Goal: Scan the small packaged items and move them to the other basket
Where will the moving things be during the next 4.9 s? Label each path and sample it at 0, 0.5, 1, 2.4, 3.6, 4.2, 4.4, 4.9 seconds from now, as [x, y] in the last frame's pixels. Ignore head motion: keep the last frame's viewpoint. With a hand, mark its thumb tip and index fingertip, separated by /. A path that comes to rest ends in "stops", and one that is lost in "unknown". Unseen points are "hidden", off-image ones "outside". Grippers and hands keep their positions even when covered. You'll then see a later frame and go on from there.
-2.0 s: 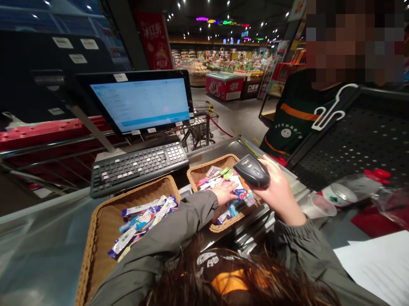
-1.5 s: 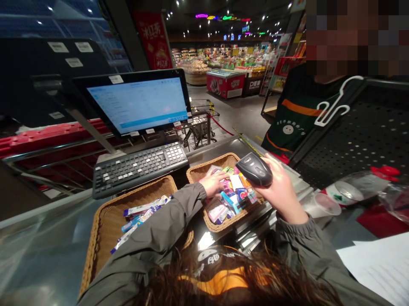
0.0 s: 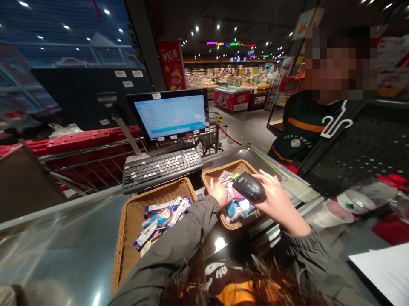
black handheld barcode scanner: [249, 187] [258, 184] [267, 180] [252, 172] [194, 200] [186, 212] [188, 211] [255, 182]
flat light-blue and pink pack: [234, 212] [234, 212] [240, 216] [217, 155] [152, 182] [146, 228] stops
left hand: [233, 199]/[230, 195] [223, 210]/[229, 207] [231, 224]/[237, 209] [201, 162]/[201, 165] [134, 192]/[137, 197] [135, 226]/[138, 223] [137, 238]/[138, 237] [195, 220]/[196, 211]
right hand: [251, 198]/[247, 184] [257, 193]/[256, 182] [264, 190]/[265, 177] [249, 180]/[250, 166] [194, 212]/[191, 196] [188, 225]/[183, 209] [190, 224]/[186, 208] [252, 192]/[255, 180]

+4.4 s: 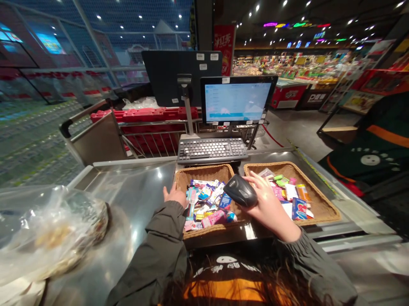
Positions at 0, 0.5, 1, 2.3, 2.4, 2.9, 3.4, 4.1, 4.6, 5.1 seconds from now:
black handheld barcode scanner: [241, 191] [321, 185] [359, 192] [350, 185] [350, 185] [342, 180] [299, 167] [261, 178] [249, 183] [250, 188]
dark blue gum stick pack: hidden hidden [305, 210] [290, 197] [292, 197] [296, 166] [253, 134] [221, 137] [216, 154] [216, 179]
left hand: [187, 200]/[186, 199] [243, 201]/[244, 194] [297, 195]/[307, 199] [283, 199]/[283, 190] [284, 197]/[282, 191] [288, 163]/[284, 164] [246, 137]/[245, 135] [212, 142]/[211, 139] [207, 159]/[206, 156] [210, 180]/[208, 181]
right hand: [243, 203]/[239, 188] [315, 194]/[320, 183] [348, 199]/[358, 187] [340, 192]/[350, 181] [340, 193]/[350, 182] [334, 188]/[341, 176] [295, 177]/[295, 160] [261, 189]/[258, 169] [253, 195]/[248, 179] [252, 199]/[249, 183]

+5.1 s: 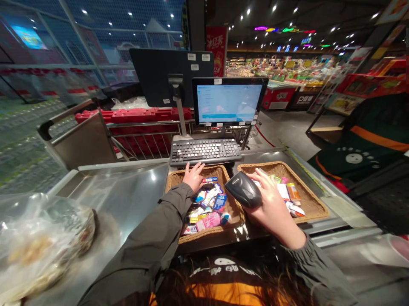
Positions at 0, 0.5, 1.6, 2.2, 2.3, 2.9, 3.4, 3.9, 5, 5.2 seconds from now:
black handheld barcode scanner: [243, 190] [275, 183] [323, 180] [311, 175] [308, 173] [263, 159] [239, 166] [233, 170] [225, 179] [219, 182]
white and red chocolate box: hidden hidden [280, 207] [260, 161] [252, 156] [212, 148] [200, 150] [188, 153] [181, 162] [182, 170]
left hand: [204, 182]/[202, 183] [218, 184]/[216, 185] [268, 208]/[284, 197] [253, 169]/[256, 148] [244, 165]/[247, 144] [205, 161]/[204, 135] unknown
right hand: [246, 201]/[242, 184] [274, 193]/[274, 181] [318, 188]/[322, 179] [308, 184]/[311, 173] [303, 181]/[306, 170] [259, 172]/[261, 155] [240, 179]/[237, 160] [229, 184]/[231, 164] [225, 193]/[222, 177] [220, 195]/[217, 178]

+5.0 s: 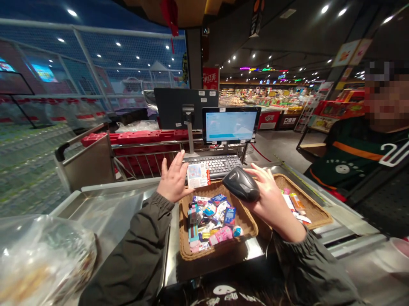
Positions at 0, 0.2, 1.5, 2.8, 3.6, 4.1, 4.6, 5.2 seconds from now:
black handheld barcode scanner: [241, 184] [236, 187] [305, 188] [311, 176] [300, 164] [269, 170] [263, 178] [268, 182]
white and red chocolate box: [198, 174] [197, 182] [196, 202] stops
small pale pink clear box: hidden hidden hidden [272, 194] [264, 143] [235, 150] [228, 155] [223, 171]
left hand: [193, 186]/[190, 165] [192, 193]/[189, 174] [236, 204]/[240, 188] [276, 203]/[274, 206] [247, 145]/[243, 146] [220, 150]/[217, 151] [214, 152]/[212, 154] [214, 165]/[211, 167]
right hand: [242, 196]/[239, 183] [238, 199]/[234, 185] [301, 196]/[302, 187] [308, 183]/[309, 176] [294, 173]/[295, 159] [267, 182]/[265, 167] [263, 188]/[259, 174] [268, 193]/[265, 179]

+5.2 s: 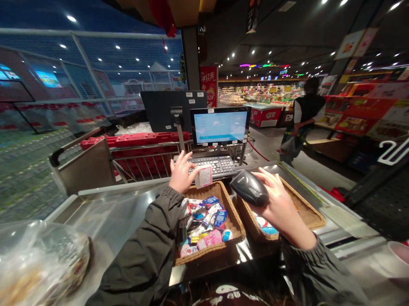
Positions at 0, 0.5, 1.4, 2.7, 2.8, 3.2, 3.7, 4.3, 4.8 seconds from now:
black handheld barcode scanner: [249, 188] [251, 193] [294, 180] [291, 173] [287, 170] [262, 166] [244, 174] [240, 180] [239, 187]
small pale pink clear box: [204, 176] [211, 202] hidden hidden hidden [210, 205] stops
flat bright pink packet: [268, 204] [268, 204] [268, 204] [248, 164] [243, 159] [219, 153] [207, 155] [201, 158] [197, 172]
left hand: [198, 169]/[196, 171] [209, 192]/[208, 195] [254, 203]/[256, 192] [238, 169]/[240, 159] [231, 165]/[233, 153] [207, 161]/[209, 147] [195, 165]/[196, 150] [190, 169]/[190, 154] [186, 184]/[187, 169]
right hand: [249, 199]/[247, 184] [254, 203]/[251, 190] [292, 187]/[293, 177] [288, 180]/[290, 173] [283, 177]/[286, 169] [259, 175]/[259, 161] [244, 184]/[242, 169] [239, 190]/[237, 174] [238, 198]/[237, 185]

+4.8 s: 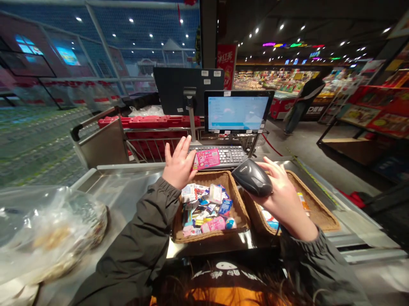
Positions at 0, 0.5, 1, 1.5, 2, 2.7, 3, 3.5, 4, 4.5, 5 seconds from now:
black handheld barcode scanner: [252, 178] [239, 193] [241, 202] [301, 196] [328, 190] [321, 184] [320, 182] [293, 176] [253, 176] [239, 182] [238, 189]
flat bright pink packet: [207, 159] [200, 195] [197, 219] stops
lime green candy stick: hidden [278, 185] [278, 185] [278, 185] [278, 185] [284, 170] [276, 155] [247, 151] [220, 150] [208, 154] [207, 165]
left hand: [195, 169]/[198, 154] [189, 203]/[192, 191] [191, 218]/[195, 200] [251, 190]/[253, 176] [282, 180]/[281, 178] [283, 167]/[282, 168] [273, 152]/[275, 150] [240, 151]/[243, 148] [209, 152]/[214, 148] [196, 156]/[200, 153] [195, 167]/[199, 164]
right hand: [250, 190]/[250, 176] [242, 205]/[238, 190] [246, 213]/[240, 198] [299, 205]/[298, 193] [322, 196]/[326, 188] [316, 188]/[320, 180] [316, 188]/[320, 177] [290, 183]/[288, 167] [255, 186]/[251, 172] [242, 192]/[234, 177] [240, 201]/[236, 188]

